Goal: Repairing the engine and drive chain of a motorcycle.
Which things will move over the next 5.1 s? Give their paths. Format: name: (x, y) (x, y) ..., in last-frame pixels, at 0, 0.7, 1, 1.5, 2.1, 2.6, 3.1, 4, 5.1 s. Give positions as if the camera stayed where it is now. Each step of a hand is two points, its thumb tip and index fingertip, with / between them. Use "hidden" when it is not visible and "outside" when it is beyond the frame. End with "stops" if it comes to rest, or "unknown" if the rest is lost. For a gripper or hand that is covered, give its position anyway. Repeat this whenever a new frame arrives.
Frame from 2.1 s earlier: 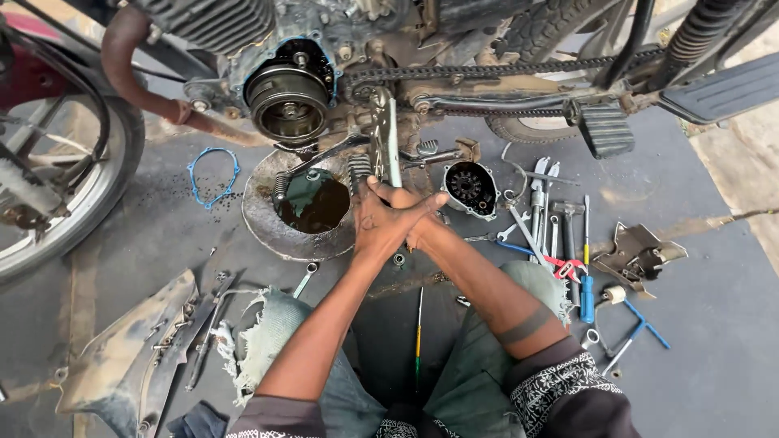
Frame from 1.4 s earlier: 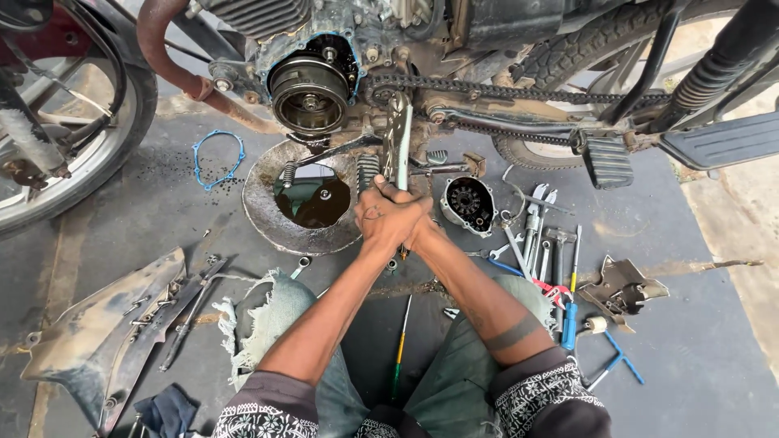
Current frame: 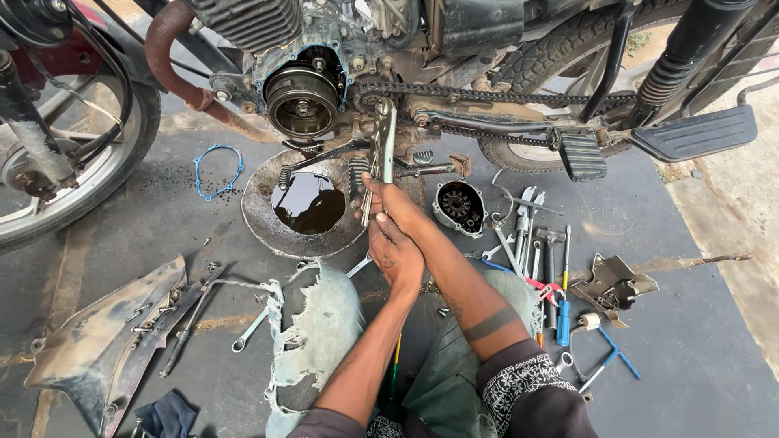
left hand: (384, 214)/(388, 219) (378, 212)/(399, 229) (381, 213)/(396, 230) (386, 162)/(347, 178) (418, 179)/(362, 181) (407, 184)/(366, 200) (418, 183)/(372, 178) (404, 184)/(378, 189) (419, 198)/(386, 195)
right hand: (364, 174)/(363, 190) (367, 172)/(367, 188) (367, 172)/(367, 190) (375, 173)/(365, 182) (378, 177)/(368, 175) (375, 183)/(368, 186) (390, 183)/(387, 189) (372, 179)/(374, 193) (373, 172)/(366, 180)

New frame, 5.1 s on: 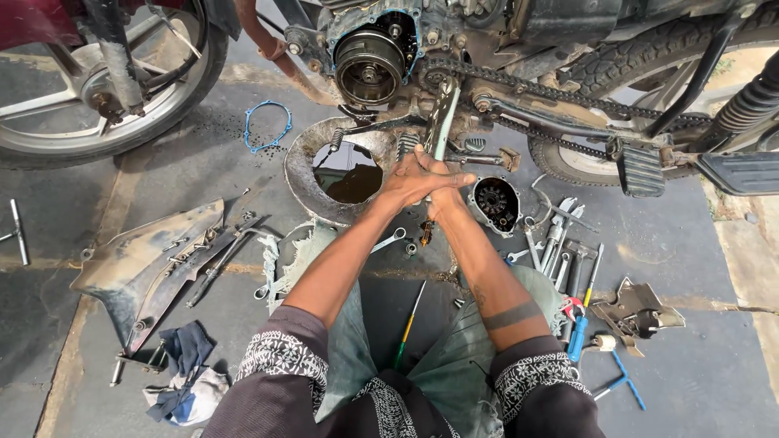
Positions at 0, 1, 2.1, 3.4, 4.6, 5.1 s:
silver locking pliers: (439, 134) (429, 113) (429, 133) (433, 125) (438, 133) (437, 136)
left hand: (466, 182)/(430, 174) (451, 159)/(410, 151) (451, 147)/(394, 126) (434, 136)/(435, 154) (435, 148)/(433, 146) (437, 156)/(433, 157)
right hand: (422, 148)/(412, 156) (426, 148)/(420, 160) (407, 153)/(410, 158) (418, 132)/(416, 150) (431, 160)/(440, 173) (437, 160)/(445, 170)

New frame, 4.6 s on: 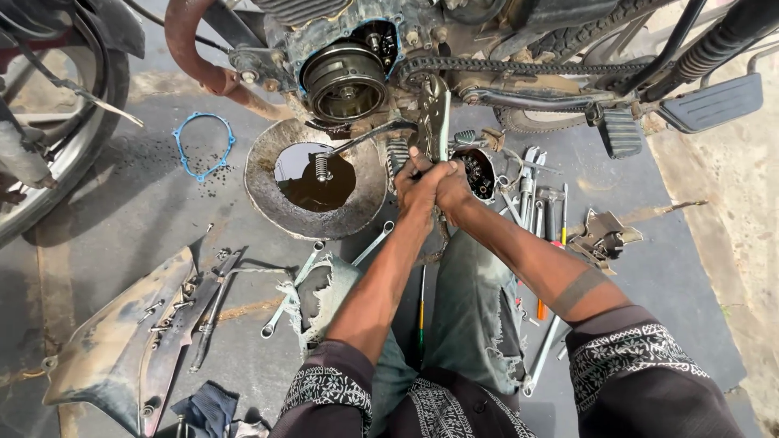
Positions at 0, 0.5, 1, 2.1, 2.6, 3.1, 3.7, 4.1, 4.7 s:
silver locking pliers: (435, 140) (435, 144) (442, 149) (435, 154) (434, 144) (435, 144) (493, 192) (482, 182) (492, 186)
left hand: (448, 165)/(438, 158) (448, 171)/(439, 169) (453, 164)/(439, 161) (466, 139)/(450, 146) (463, 130)/(448, 141) (452, 145)/(446, 149) (517, 179)/(513, 183) (492, 154)/(512, 167) (505, 166)/(503, 160)
right hand: (426, 165)/(434, 174) (435, 166)/(441, 172) (426, 169)/(423, 175) (418, 188)/(416, 188) (416, 186)/(421, 185) (425, 191)/(428, 189) (481, 233)/(487, 229) (490, 223)/(480, 222) (527, 223)/(481, 194)

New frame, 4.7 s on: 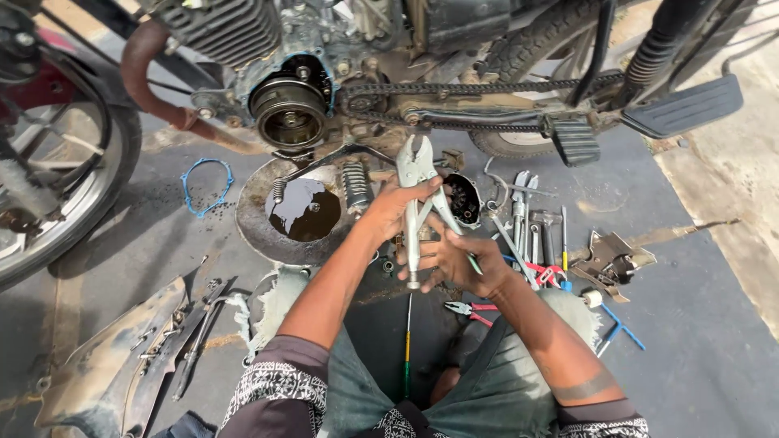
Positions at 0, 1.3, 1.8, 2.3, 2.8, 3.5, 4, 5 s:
silver locking pliers: (421, 204) (384, 185) (403, 196) (414, 178) (412, 174) (414, 160) stops
left hand: (434, 185)/(440, 179) (419, 182)/(418, 190) (418, 157)/(403, 168) (420, 136)/(407, 147) (410, 124)/(401, 141) (416, 120)/(407, 136) (436, 131)/(428, 148) (429, 132)/(437, 138)
right hand: (442, 235)/(411, 213) (410, 255)/(394, 257) (417, 213)/(387, 217) (450, 177)/(400, 190) (446, 167)/(405, 185) (444, 160)/(414, 170) (441, 162)/(426, 172) (431, 182)/(426, 187)

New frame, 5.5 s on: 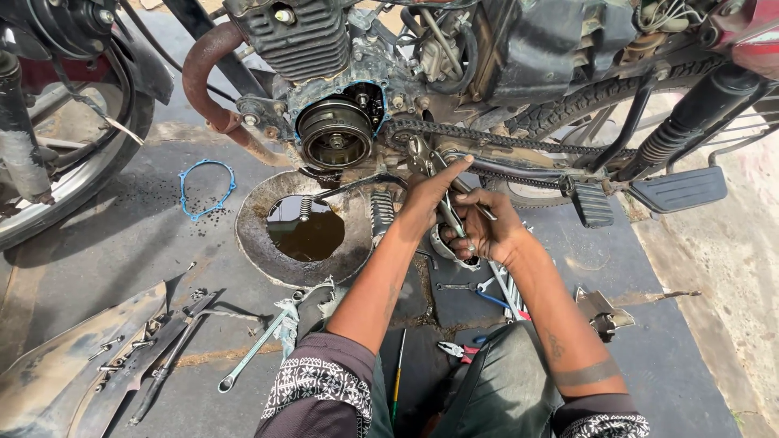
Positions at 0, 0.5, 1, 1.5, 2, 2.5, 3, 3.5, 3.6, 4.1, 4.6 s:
silver locking pliers: (439, 189) (439, 190) (436, 191) (427, 190) (424, 197) (427, 197) (423, 192) stops
left hand: (465, 161)/(461, 170) (459, 165)/(458, 175) (457, 165)/(458, 172) (454, 170)/(453, 171) (441, 170)/(446, 176) (417, 178)/(436, 179) (418, 176)/(437, 177) (422, 173)/(436, 179) (420, 172)/(435, 178) (417, 173)/(437, 182) (417, 180)/(435, 184)
right hand: (465, 194)/(447, 211) (460, 196)/(441, 210) (450, 210)/(443, 224) (433, 257)/(480, 214) (460, 254)/(487, 220) (454, 272)/(492, 228) (447, 242)/(448, 270) (452, 261)/(467, 261) (453, 268)/(465, 261) (458, 252)/(481, 214) (452, 259)/(474, 216)

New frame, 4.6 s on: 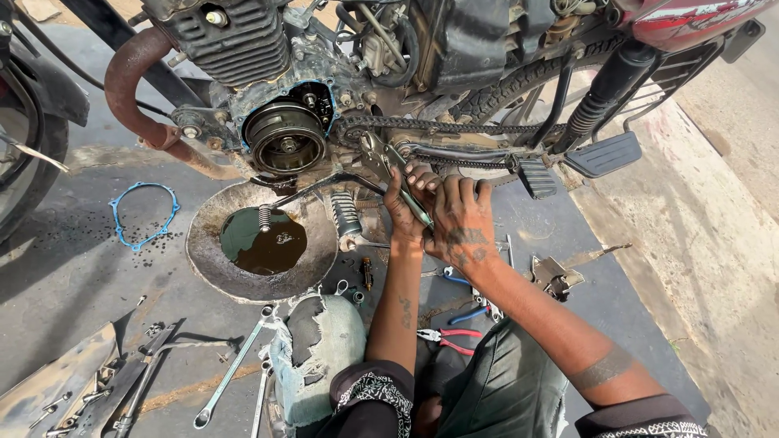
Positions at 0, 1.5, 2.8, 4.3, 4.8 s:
left hand: (390, 170)/(407, 172) (385, 145)/(395, 160) (415, 136)/(405, 156) (415, 154)/(411, 160) (419, 168)/(416, 175)
right hand: (434, 240)/(449, 195) (415, 194)/(406, 207) (405, 199)/(411, 201) (409, 209)/(415, 209) (408, 203)/(406, 202)

